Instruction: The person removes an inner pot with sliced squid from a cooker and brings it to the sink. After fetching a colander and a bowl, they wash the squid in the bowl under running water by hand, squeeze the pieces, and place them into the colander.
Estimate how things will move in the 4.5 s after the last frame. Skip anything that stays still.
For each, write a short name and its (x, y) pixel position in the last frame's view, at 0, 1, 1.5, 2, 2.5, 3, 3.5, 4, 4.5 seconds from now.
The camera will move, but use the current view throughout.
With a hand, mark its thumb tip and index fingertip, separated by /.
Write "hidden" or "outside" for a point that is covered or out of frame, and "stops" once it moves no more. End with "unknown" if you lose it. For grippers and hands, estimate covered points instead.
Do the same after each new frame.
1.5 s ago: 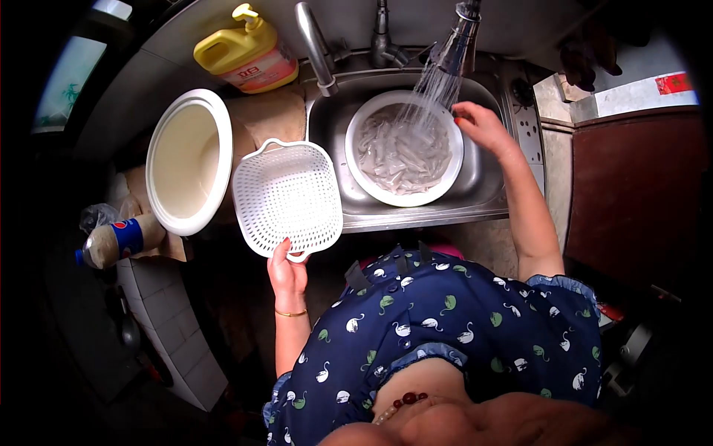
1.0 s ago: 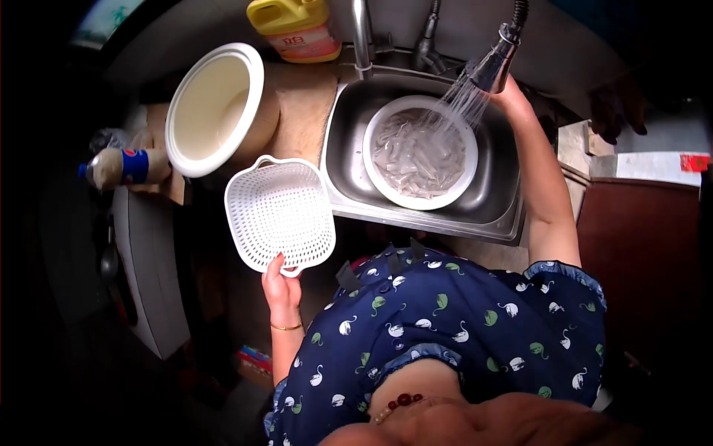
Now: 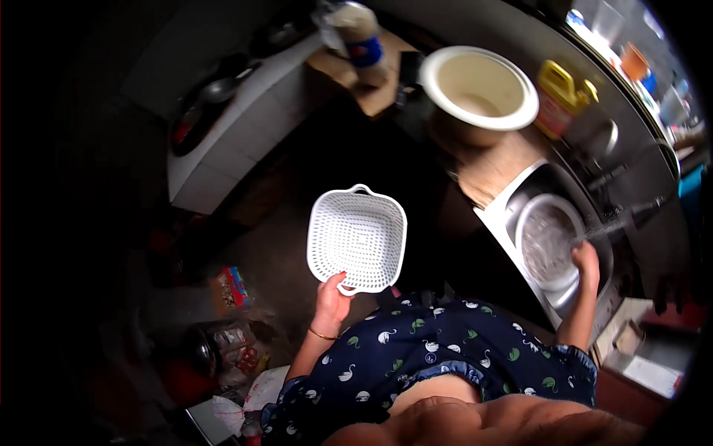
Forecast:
white perforated colander: (358, 240) (292, 121) (324, 100) (313, 95) (328, 116) (428, 285) (448, 411) (547, 423) (636, 358)
white square plastic bowl with handles: hidden (234, 77) (234, 77) (238, 78) (236, 54) (339, 23) (533, 290) (613, 319) (619, 317)
left hand: (345, 273)/(347, 260) (238, 132)/(244, 132) (231, 78)/(230, 76) (247, 80)/(247, 84) (231, 58)/(232, 61) (264, 59)/(269, 53) (497, 266)/(502, 259) (587, 312)/(591, 309) (595, 325)/(604, 321)
right hand: (575, 248)/(580, 245) (310, 106)/(310, 106) (333, 98)/(338, 95) (320, 102)/(329, 102) (333, 136)/(345, 133) (418, 329)/(425, 328) (414, 422)/(421, 425) (505, 445)/outside (613, 390)/(619, 390)

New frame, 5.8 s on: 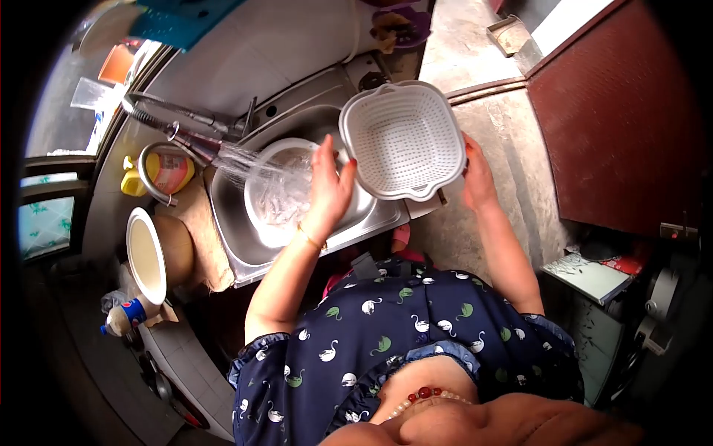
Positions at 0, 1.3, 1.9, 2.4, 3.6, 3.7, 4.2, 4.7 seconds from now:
handful of sliced squid: hidden hidden (303, 194) (287, 178) (267, 176) (267, 176) (273, 152) (395, 104)
left hand: (351, 164)/(331, 140) (241, 227)/(247, 216) (276, 176)/(288, 174) (272, 178)/(274, 173) (250, 186)/(257, 182) (249, 188)/(256, 183) (253, 171)/(262, 163) (392, 109)/(401, 109)
right hand: (469, 145)/(457, 132) (246, 96)/(246, 104) (287, 170)/(294, 169) (279, 176)/(282, 172) (255, 185)/(254, 179) (255, 185)/(253, 180) (262, 168)/(259, 162) (397, 105)/(398, 96)

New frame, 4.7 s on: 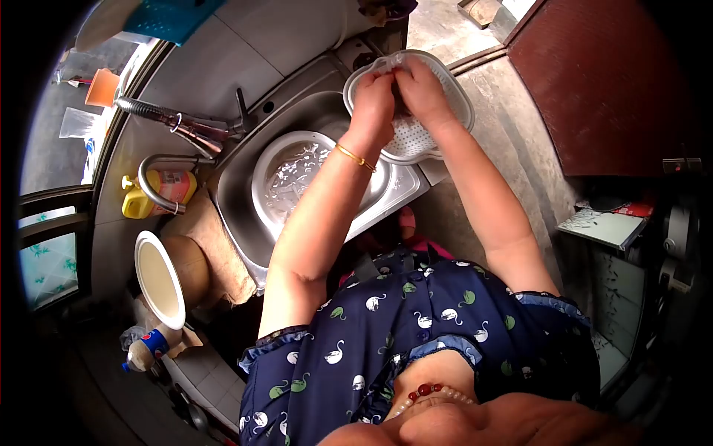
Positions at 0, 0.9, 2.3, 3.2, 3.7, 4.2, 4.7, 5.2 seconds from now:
handful of sliced squid: (391, 76) (402, 113) (402, 113) (402, 113) hidden hidden hidden hidden
handful of sliced squid: hidden hidden (278, 162) (264, 155) (390, 78) (404, 93) (418, 107) hidden
left hand: (392, 74)/(400, 74) (277, 160)/(280, 156) (261, 171)/(266, 171) (257, 166)/(264, 161) (384, 80)/(392, 78) (331, 111)/(339, 106) (291, 184)/(284, 184) (295, 184)/(301, 186)
right hand: (395, 71)/(394, 64) (285, 156)/(286, 151) (264, 172)/(267, 163) (259, 167)/(260, 152) (394, 76)/(400, 71) (352, 87)/(354, 82) (304, 173)/(314, 163) (298, 184)/(303, 181)

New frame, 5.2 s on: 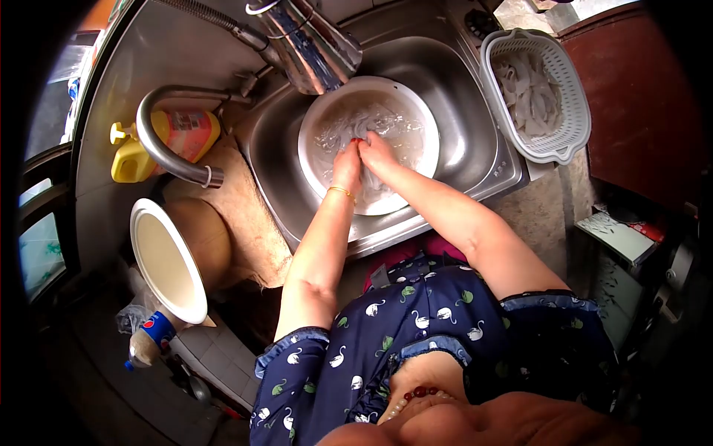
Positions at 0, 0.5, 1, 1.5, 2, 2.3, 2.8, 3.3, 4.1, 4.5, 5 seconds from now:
handful of sliced squid: (362, 136) (352, 138) (337, 115) (350, 107) (551, 43) (529, 88) (529, 88) hidden hidden hidden hidden
handful of sliced squid: hidden hidden hidden hidden hidden hidden hidden (357, 134) (331, 131) (334, 131) (359, 127)
left hand: (354, 141)/(357, 143) (345, 132)/(351, 129) (333, 119)/(344, 115) (365, 111)/(373, 104) (576, 44)/(573, 43) (556, 67)/(545, 61) (344, 112)/(350, 105) (334, 115)/(335, 111) (334, 123)/(338, 120) (346, 119)/(352, 112) (377, 113)/(382, 106)
right hand: (363, 142)/(365, 138) (356, 133)/(353, 130) (347, 121)/(345, 115) (386, 115)/(382, 111) (604, 64)/(593, 53) (567, 69)/(558, 57) (398, 94)/(397, 93) (352, 107)/(355, 96) (346, 125)/(339, 119) (359, 124)/(352, 117) (400, 118)/(390, 110)

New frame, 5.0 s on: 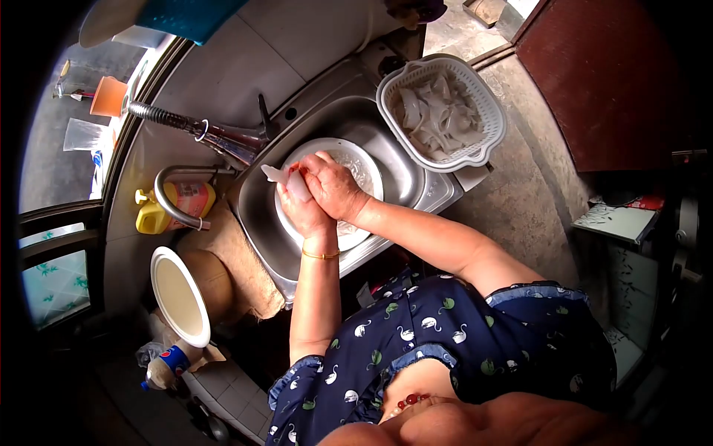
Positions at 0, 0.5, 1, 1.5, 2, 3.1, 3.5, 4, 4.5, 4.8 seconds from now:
handful of sliced squid: (293, 182) (410, 79) (413, 111) (413, 111) hidden hidden hidden hidden hidden hidden
handful of sliced squid: hidden hidden hidden hidden (357, 212) (291, 176) (288, 162) (420, 66) (431, 97) (435, 112)
left hand: (293, 171)/(299, 164) (417, 70)/(417, 62) (389, 104)/(395, 102) (321, 189)/(313, 187) (337, 191)/(347, 193) (291, 181)/(294, 175) (291, 161)/(302, 156) (426, 75)/(435, 76) (381, 109)/(380, 106) (307, 164)/(307, 162)
right hand: (306, 170)/(299, 167) (433, 72)/(422, 64) (426, 93)/(423, 82) (329, 180)/(332, 170) (336, 191)/(343, 183) (295, 174)/(294, 168) (298, 155)/(297, 147) (437, 67)/(433, 62) (404, 94)/(404, 90) (321, 164)/(324, 161)

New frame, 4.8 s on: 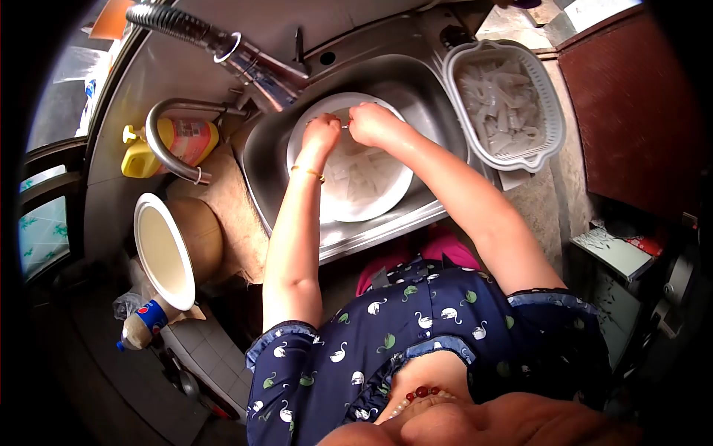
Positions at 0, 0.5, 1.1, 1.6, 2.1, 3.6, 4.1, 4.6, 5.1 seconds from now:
handful of sliced squid: (359, 176) (359, 176) (362, 183) (371, 188) (368, 187) (345, 156) (483, 94) (498, 98) (498, 98)
left hand: (335, 119)/(334, 115) (347, 145)/(349, 143) (356, 165)/(361, 172) (362, 167)/(371, 173) (358, 163)/(371, 166) (335, 125)/(351, 126) (482, 52)/(494, 60) (514, 75)/(501, 70) (334, 126)/(332, 119)
right hand: (355, 122)/(357, 120) (354, 144)/(355, 141) (360, 161)/(364, 157) (360, 166)/(365, 168) (358, 159)/(363, 155) (339, 116)/(344, 116) (492, 51)/(487, 50) (538, 63)/(531, 59) (353, 125)/(355, 121)

